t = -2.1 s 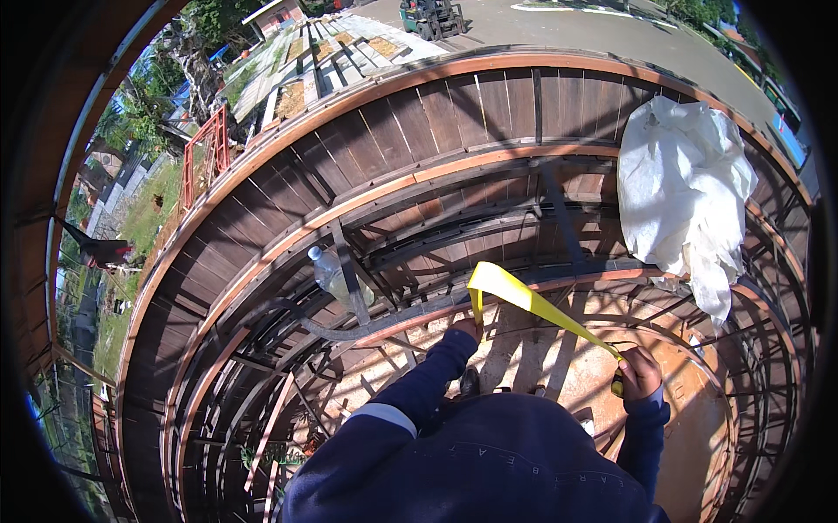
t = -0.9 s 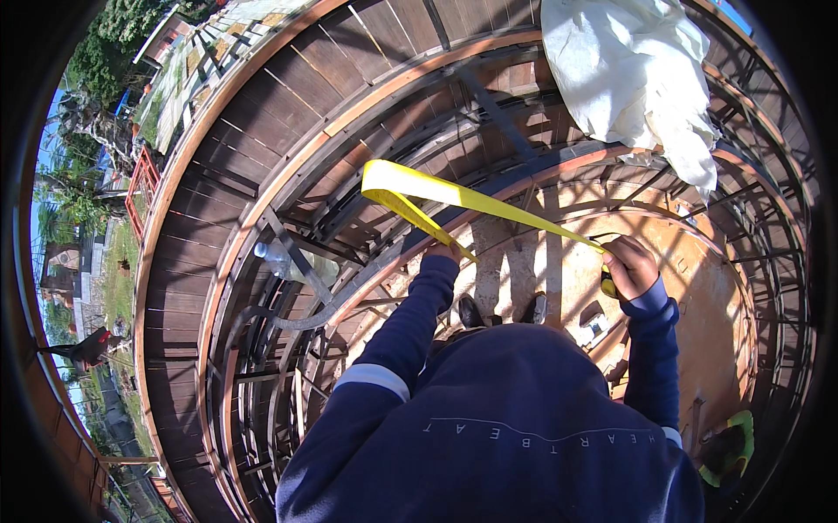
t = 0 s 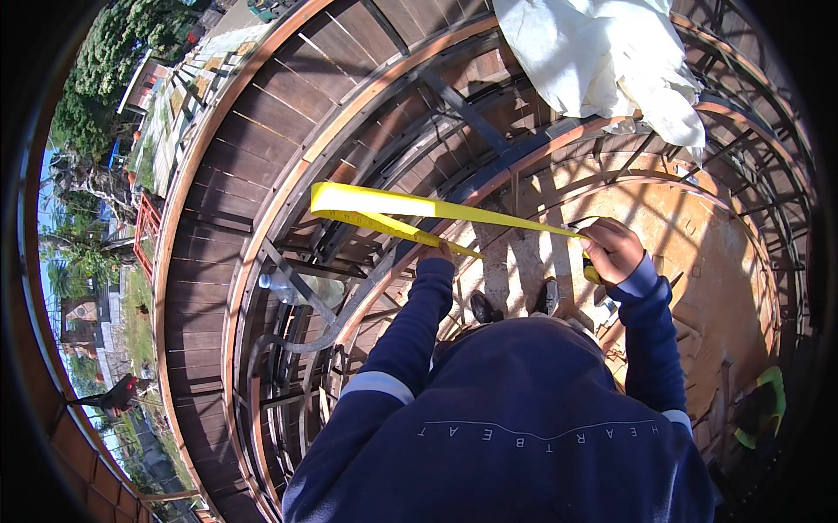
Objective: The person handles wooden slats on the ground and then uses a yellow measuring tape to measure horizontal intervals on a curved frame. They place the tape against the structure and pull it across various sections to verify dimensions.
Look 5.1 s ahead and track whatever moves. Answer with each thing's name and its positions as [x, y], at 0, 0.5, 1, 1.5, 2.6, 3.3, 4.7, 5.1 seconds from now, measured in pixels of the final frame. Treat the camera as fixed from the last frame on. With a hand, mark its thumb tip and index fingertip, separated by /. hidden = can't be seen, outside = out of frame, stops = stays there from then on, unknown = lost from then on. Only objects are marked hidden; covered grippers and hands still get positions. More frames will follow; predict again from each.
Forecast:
yellow measuring tape: [458, 212] [460, 207] [460, 209] [459, 208] [460, 211] [460, 212] [533, 378] [506, 401]
left hand: [444, 240]/[437, 255] [447, 238]/[442, 255] [446, 238]/[440, 252] [446, 239]/[438, 252] [444, 238]/[437, 250] [446, 243]/[435, 250] [528, 295]/[534, 292] [506, 368]/[511, 365]
right hand: [587, 244]/[584, 236] [587, 243]/[584, 236] [586, 244]/[584, 236] [587, 244]/[584, 237] [585, 240]/[586, 238] [586, 234]/[584, 230] [517, 448]/[517, 444] [476, 471]/[473, 469]

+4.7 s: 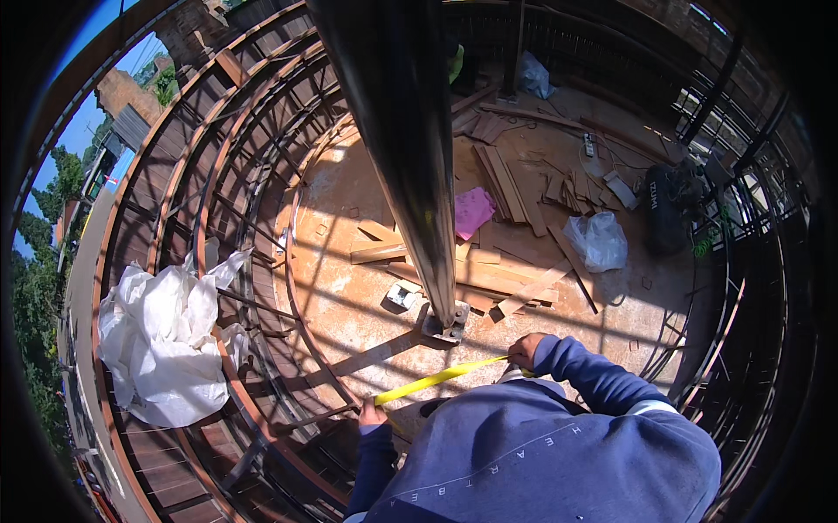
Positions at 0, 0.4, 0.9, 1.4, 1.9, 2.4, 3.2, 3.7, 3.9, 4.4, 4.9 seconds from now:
yellow measuring tape: [443, 377] [486, 382] [492, 360] [530, 369] [534, 382] [586, 384] hidden hidden hidden hidden [573, 355]
left hand: [377, 403]/[375, 398] [459, 393]/[456, 388] [461, 383]/[454, 382] [494, 384]/[490, 378] [499, 375]/[503, 360] [462, 374]/[458, 369] [449, 379]/[445, 381] stops
right hand: [513, 360]/[512, 359] [571, 370]/[573, 372] [535, 349]/[537, 347] [580, 369]/[585, 357] [575, 401]/[573, 402] [585, 426]/[588, 422] unknown

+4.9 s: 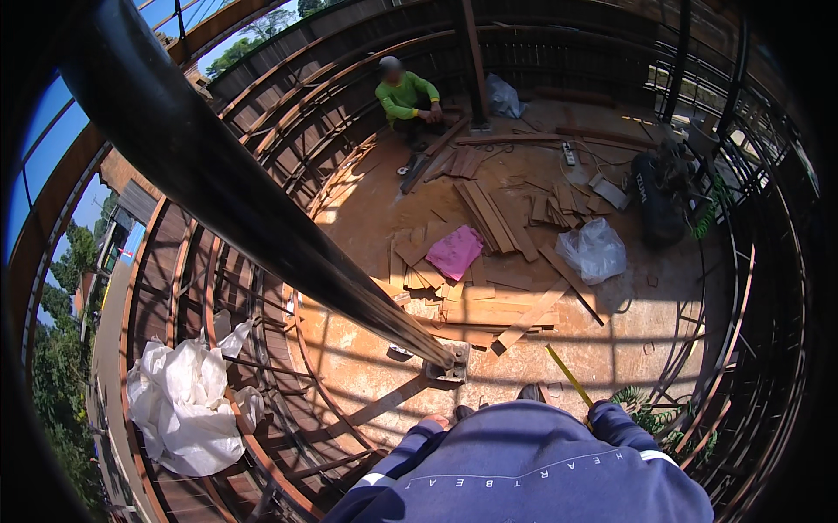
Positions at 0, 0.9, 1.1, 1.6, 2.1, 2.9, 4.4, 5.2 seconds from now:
yellow measuring tape: [571, 378] [536, 376] [496, 389] [429, 415] [468, 388] [398, 407] [357, 464] [354, 490]
left hand: [449, 422]/[446, 424] [453, 416]/[451, 417] [458, 409]/[456, 407] [500, 399]/[499, 392] [353, 421]/[355, 420] [352, 441]/[338, 439] [353, 499]/[361, 505] [343, 507]/[351, 504]
right hand: [585, 431]/[590, 422] [575, 410]/[577, 404] [557, 399]/[560, 397] [514, 396]/[518, 390] [609, 332]/[602, 324] [471, 354]/[472, 354] [402, 379]/[403, 379] [373, 428]/[375, 424]

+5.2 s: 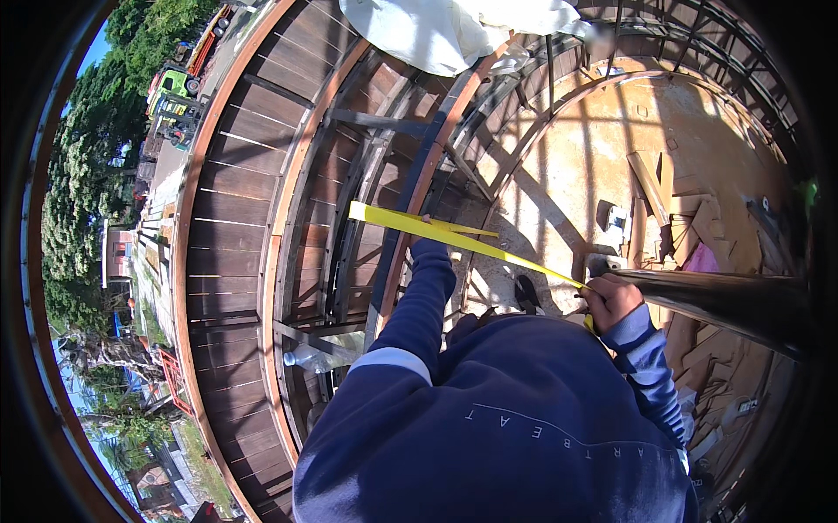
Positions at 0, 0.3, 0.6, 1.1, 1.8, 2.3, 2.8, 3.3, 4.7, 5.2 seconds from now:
left hand: [425, 216]/[431, 222] [425, 218]/[429, 223] [427, 222]/[427, 225] [429, 225]/[426, 224] [425, 222]/[428, 226] [424, 220]/[428, 224] [424, 219]/[428, 223] [426, 220]/[430, 224] [404, 206]/[394, 211] [401, 207]/[391, 216]

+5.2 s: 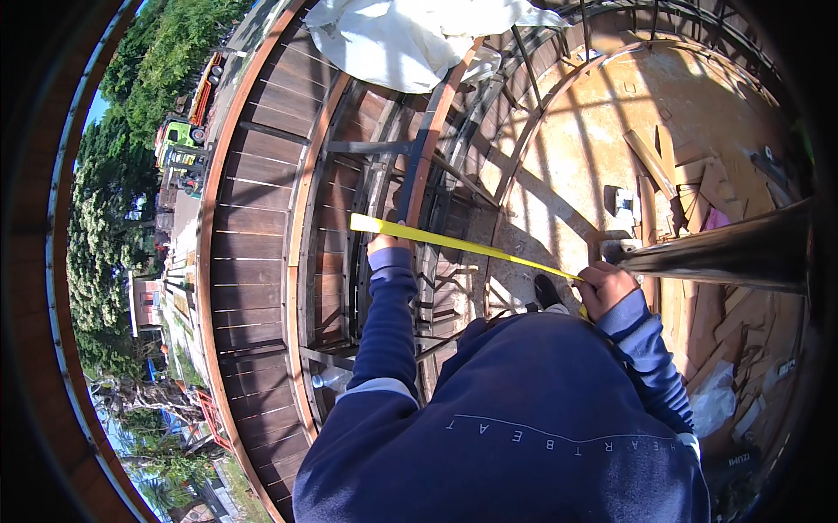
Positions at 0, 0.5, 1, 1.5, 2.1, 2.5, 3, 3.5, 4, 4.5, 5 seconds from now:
yellow measuring tape: [466, 246] [468, 246] [465, 247] [464, 245] [462, 249] [459, 296] [478, 331] [485, 336] [468, 325] [461, 325] [459, 327]
left hand: [403, 222]/[395, 233] [402, 222]/[395, 231] [400, 221]/[395, 233] [401, 222]/[395, 233] [399, 226]/[393, 236] [388, 282]/[385, 294] [398, 326]/[394, 338] [397, 334]/[392, 342] [398, 337]/[390, 342] [400, 337]/[395, 343] [401, 335]/[398, 345]
right hand: [581, 284]/[586, 284] [581, 288]/[584, 289] [577, 286]/[582, 287] [575, 287]/[579, 286] [579, 287]/[583, 284] [598, 303]/[596, 303] [609, 324]/[608, 320] [607, 330]/[611, 326] [589, 320]/[593, 319] [574, 320]/[582, 319] [573, 324]/[576, 323]

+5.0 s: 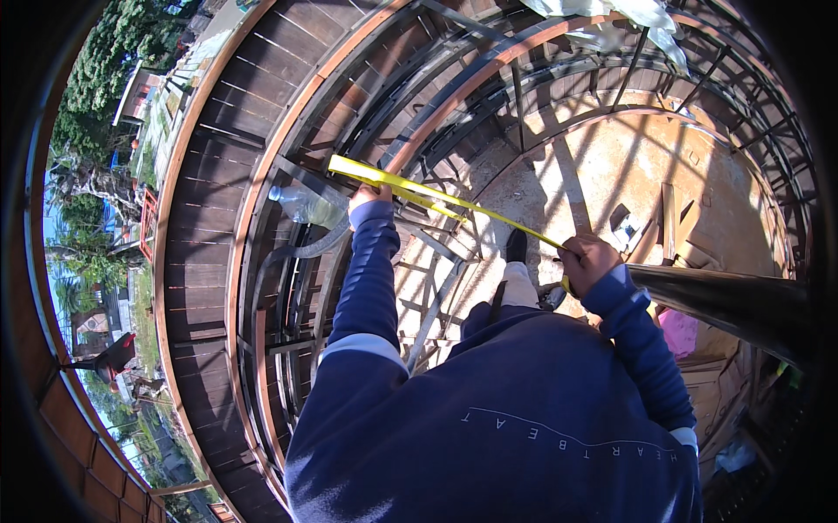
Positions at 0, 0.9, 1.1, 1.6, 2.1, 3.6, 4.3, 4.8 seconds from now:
yellow measuring tape: [452, 199] [453, 212] [467, 215] [577, 274] [559, 395] [631, 506] [668, 516] outside
left hand: [386, 184]/[375, 193] [384, 189]/[372, 195] [386, 187]/[375, 186] [530, 187]/[524, 182] [572, 335]/[577, 333] [667, 456]/[670, 451] [682, 501]/[684, 497] unknown
right hand: [565, 252]/[565, 255] [556, 262]/[557, 264] [567, 272]/[569, 271] [586, 377]/[587, 374] [524, 453]/[522, 451] outside outside outside

